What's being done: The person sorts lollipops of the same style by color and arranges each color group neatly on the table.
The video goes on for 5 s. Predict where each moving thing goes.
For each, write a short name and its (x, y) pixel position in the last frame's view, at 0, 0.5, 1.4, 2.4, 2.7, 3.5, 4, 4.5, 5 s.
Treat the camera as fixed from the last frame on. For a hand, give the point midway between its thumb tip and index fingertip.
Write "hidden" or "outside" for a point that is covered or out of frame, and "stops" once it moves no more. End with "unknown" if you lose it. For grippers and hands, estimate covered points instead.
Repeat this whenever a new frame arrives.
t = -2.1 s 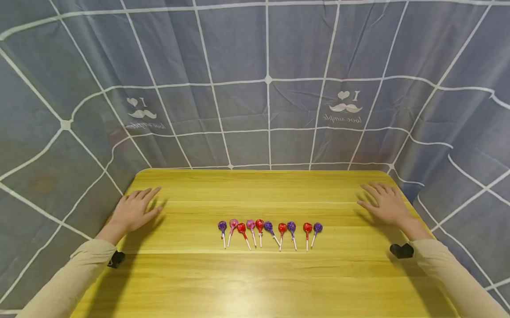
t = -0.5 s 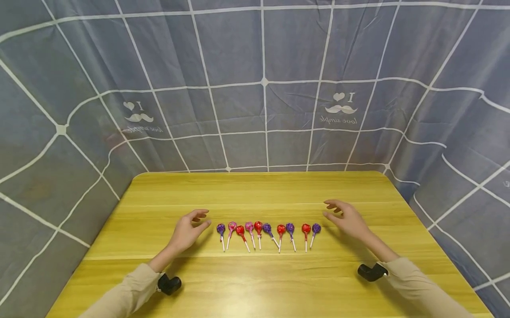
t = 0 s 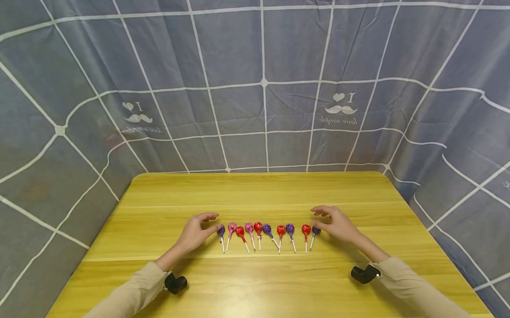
purple lollipop: (221, 233) (221, 233) (221, 233) (221, 232) (220, 232) (214, 229) (206, 209) (216, 199) (225, 190)
purple lollipop: (315, 233) (315, 233) (315, 232) (315, 232) (315, 231) (319, 229) (320, 215) (301, 203) (285, 190)
left hand: (217, 221) (220, 225) (219, 228) (218, 228) (217, 229) (211, 226) (205, 205) (214, 195) (222, 187)
right hand: (309, 217) (309, 223) (313, 229) (311, 231) (312, 230) (317, 228) (318, 214) (298, 202) (282, 189)

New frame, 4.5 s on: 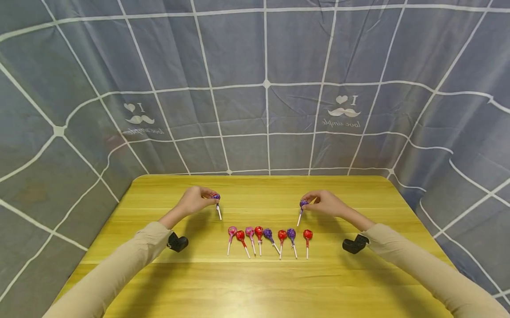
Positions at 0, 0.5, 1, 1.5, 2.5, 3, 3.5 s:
purple lollipop: (217, 201) (226, 193) (232, 182) (239, 178) (250, 180) stops
purple lollipop: (303, 207) (287, 193) (275, 183) (265, 178) (257, 180) stops
left hand: (214, 198) (223, 190) (228, 177) (236, 175) (247, 178) stops
right hand: (300, 205) (284, 193) (273, 180) (263, 175) (255, 178) stops

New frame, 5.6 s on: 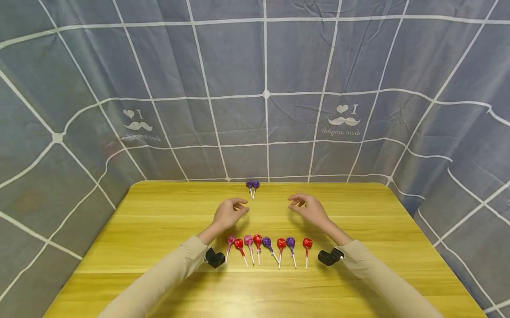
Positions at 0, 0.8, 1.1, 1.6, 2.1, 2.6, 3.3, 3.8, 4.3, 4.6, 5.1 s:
purple lollipop: (269, 245) (269, 245) (269, 245) (268, 245) (270, 243) (269, 242) (269, 242) (270, 240) (266, 232) (260, 225) (251, 209)
purple lollipop: (291, 246) (291, 246) (291, 246) (291, 245) (290, 244) (289, 244) (291, 245) (291, 242) (293, 237) (293, 229) (288, 215)
left hand: (245, 206) (260, 233) (263, 237) (265, 241) (267, 239) (269, 239) (270, 240) (269, 238) (265, 228) (259, 222) (249, 205)
right hand: (286, 204) (293, 231) (290, 237) (286, 241) (285, 242) (285, 243) (286, 243) (287, 240) (290, 235) (290, 227) (286, 214)

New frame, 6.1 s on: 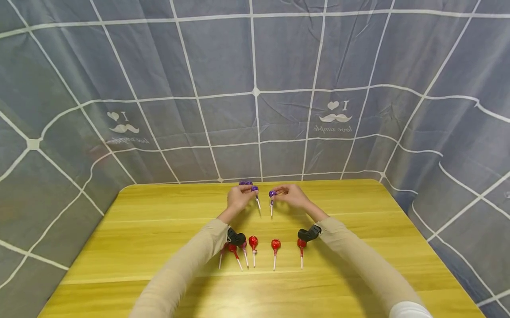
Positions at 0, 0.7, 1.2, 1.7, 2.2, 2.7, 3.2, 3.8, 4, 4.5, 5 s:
purple lollipop: (255, 193) (259, 188) (264, 186) stops
purple lollipop: (273, 197) (272, 189) stops
left hand: (253, 189) (257, 185) (262, 183) (264, 185) (263, 185) (263, 183) (262, 185) (255, 188) (248, 189) (236, 200) (229, 217)
right hand: (270, 195) (270, 187) (271, 184) (271, 186) (270, 187) (270, 185) (275, 187) (278, 190) (278, 191) (285, 199) (292, 213)

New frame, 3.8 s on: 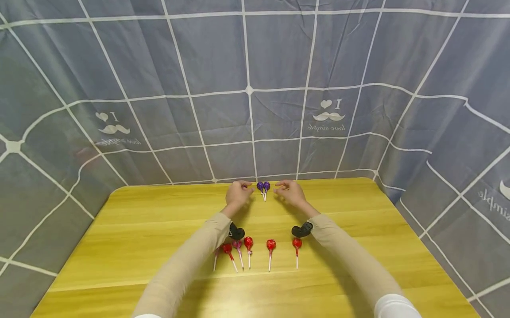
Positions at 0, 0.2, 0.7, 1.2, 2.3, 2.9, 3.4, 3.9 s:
left hand: (250, 187) (243, 189) (230, 200) (223, 216) (226, 243) stops
right hand: (273, 189) (273, 190) (280, 198) (287, 212) (293, 236) (293, 240) stops

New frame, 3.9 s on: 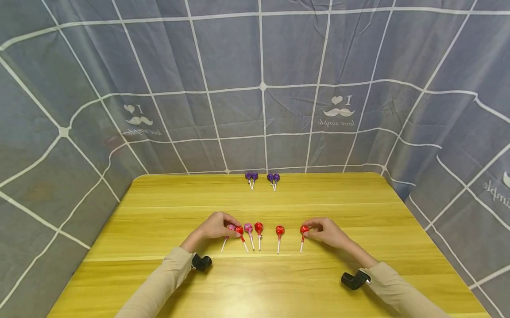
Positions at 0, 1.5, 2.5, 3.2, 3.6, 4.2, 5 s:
red lollipop: (240, 233) (238, 211) (247, 198) stops
red lollipop: (304, 232) (297, 218) (270, 200) (259, 195) (253, 195) stops
left hand: (237, 232) (234, 209) (244, 196) (247, 194) (246, 193) (245, 192) (240, 193)
right hand: (301, 231) (295, 216) (268, 198) (257, 192) (253, 193) (252, 192) (256, 192)

